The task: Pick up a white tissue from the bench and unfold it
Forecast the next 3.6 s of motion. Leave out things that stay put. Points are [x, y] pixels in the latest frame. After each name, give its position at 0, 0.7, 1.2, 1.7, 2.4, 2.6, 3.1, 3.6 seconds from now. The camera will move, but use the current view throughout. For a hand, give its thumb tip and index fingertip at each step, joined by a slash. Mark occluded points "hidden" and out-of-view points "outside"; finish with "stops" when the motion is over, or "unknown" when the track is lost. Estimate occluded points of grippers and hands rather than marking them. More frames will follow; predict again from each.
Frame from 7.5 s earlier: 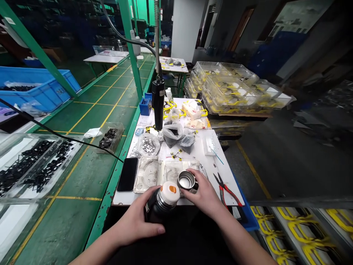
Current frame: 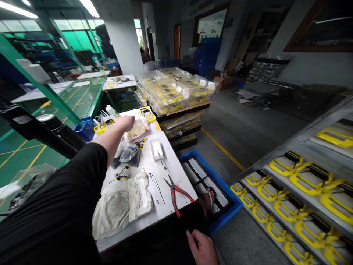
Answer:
white tissue: hidden hidden [105, 158] outside outside outside outside outside
left hand: [136, 121]/[132, 119] [130, 114]/[127, 112] [98, 145]/[93, 141] [108, 254]/[116, 238] outside outside outside/[116, 247] outside

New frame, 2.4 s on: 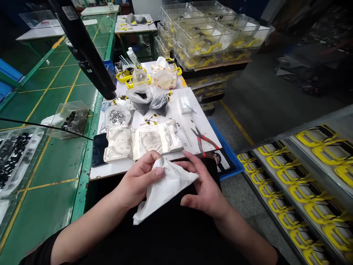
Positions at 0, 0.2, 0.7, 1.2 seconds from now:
white tissue: [164, 188] [165, 183] [197, 185] [204, 180]
left hand: [165, 168]/[160, 167] [165, 167]/[161, 165] [159, 189]/[164, 156] [191, 178]/[182, 179]
right hand: [183, 203]/[185, 153] [185, 190]/[187, 154] [209, 184]/[215, 175] [219, 184]/[221, 171]

